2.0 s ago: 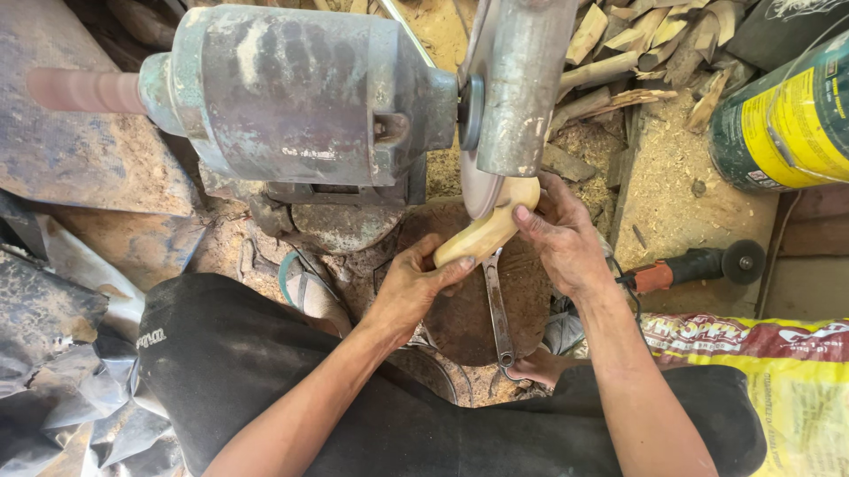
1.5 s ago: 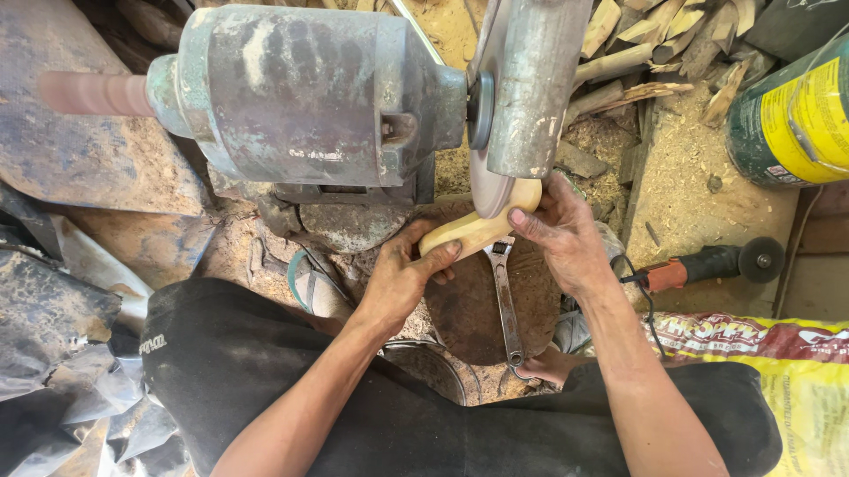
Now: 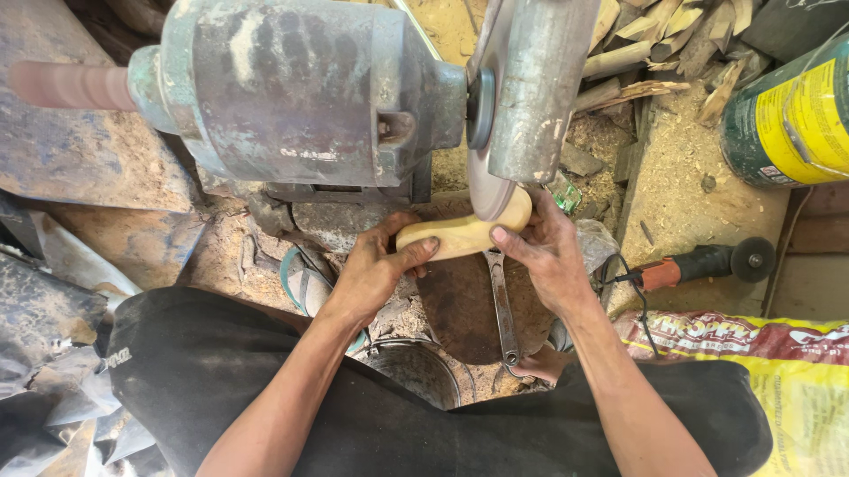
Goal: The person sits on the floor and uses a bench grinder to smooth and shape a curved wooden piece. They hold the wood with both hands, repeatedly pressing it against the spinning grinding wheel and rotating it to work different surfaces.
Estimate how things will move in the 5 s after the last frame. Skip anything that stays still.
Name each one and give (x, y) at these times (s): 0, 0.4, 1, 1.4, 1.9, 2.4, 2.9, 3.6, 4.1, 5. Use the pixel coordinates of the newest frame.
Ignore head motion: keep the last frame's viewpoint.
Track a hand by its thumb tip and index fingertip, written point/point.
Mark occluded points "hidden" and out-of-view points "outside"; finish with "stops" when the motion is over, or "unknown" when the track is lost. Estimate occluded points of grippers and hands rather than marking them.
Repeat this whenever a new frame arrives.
curved pale wooden piece: (468, 233) (476, 230) (466, 229) (460, 233) (468, 293) (495, 253) (498, 216) (492, 216) (487, 222) (498, 210)
left hand: (437, 244)/(433, 231) (446, 241)/(442, 229) (433, 231)/(432, 221) (428, 229)/(427, 222) (449, 268)/(446, 217) (488, 302)/(481, 266) (486, 240)/(479, 221) (479, 232)/(476, 213) (473, 236)/(470, 227) (487, 231)/(473, 208)
right hand: (493, 236)/(505, 190) (506, 225)/(512, 184) (496, 228)/(498, 188) (489, 232)/(495, 188) (492, 291)/(468, 270) (508, 249)/(498, 227) (516, 194)/(509, 157) (504, 191)/(500, 155) (501, 201)/(498, 158) (517, 187)/(507, 151)

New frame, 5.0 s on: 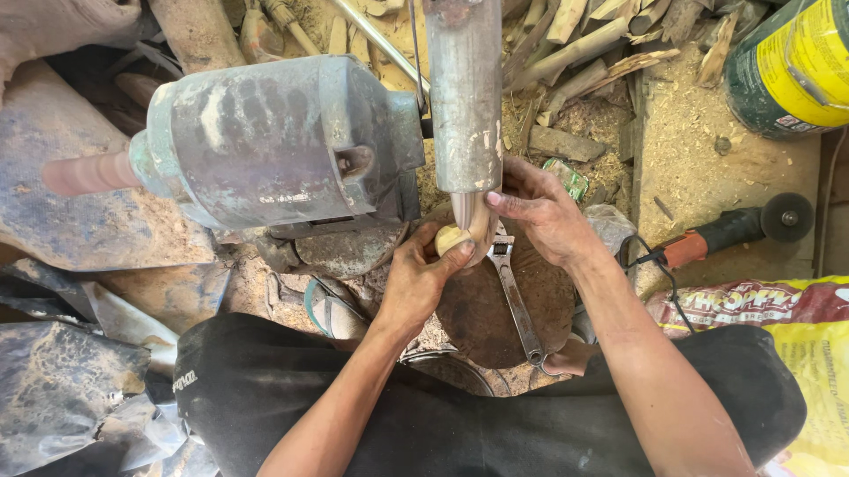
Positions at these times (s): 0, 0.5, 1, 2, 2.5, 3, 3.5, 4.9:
curved pale wooden piece: (482, 223) (477, 229) (472, 232) (469, 238) (479, 238) (475, 221) (472, 241) (474, 250)
left hand: (470, 246)/(459, 224) (464, 246)/(460, 227) (459, 251)/(459, 237) (451, 266)/(454, 253) (465, 275)/(465, 260) (457, 247)/(460, 241) (456, 268)/(459, 263) (456, 278)/(458, 265)
right hand: (491, 199)/(482, 163) (484, 207)/(479, 167) (479, 215)/(473, 171) (477, 231)/(470, 191) (491, 216)/(478, 182) (478, 195)/(467, 162) (479, 219)/(466, 184) (476, 238)/(470, 194)

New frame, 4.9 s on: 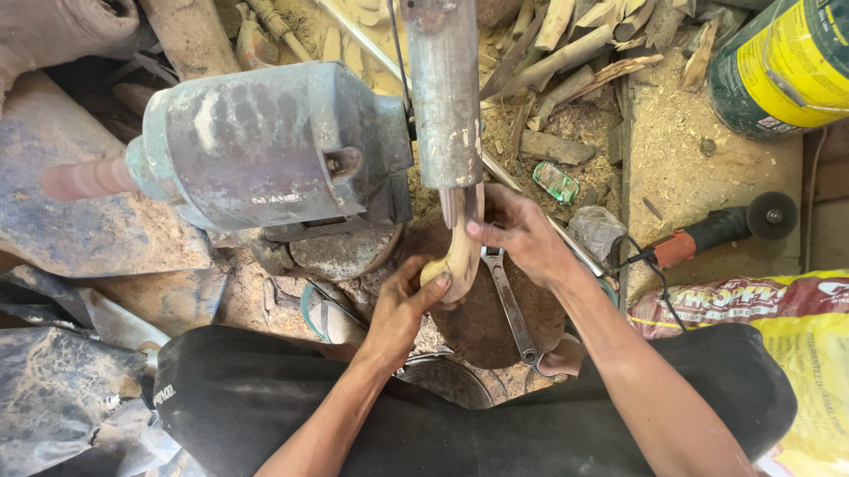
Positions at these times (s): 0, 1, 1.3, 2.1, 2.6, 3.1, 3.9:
curved pale wooden piece: (464, 248) (475, 270) (451, 308) (467, 239) (457, 232) stops
left hand: (447, 275)/(449, 264) (441, 296)/(420, 251) (408, 274)/(419, 252) (444, 267)/(441, 247) (428, 246)/(426, 234) (434, 255)/(429, 236) (430, 249)/(425, 232)
right hand: (466, 235)/(460, 194) (523, 248)/(525, 218) (514, 330)/(492, 310) (499, 221)/(491, 180) (484, 217)/(484, 179) (492, 226)/(491, 187) (487, 225)/(489, 185)

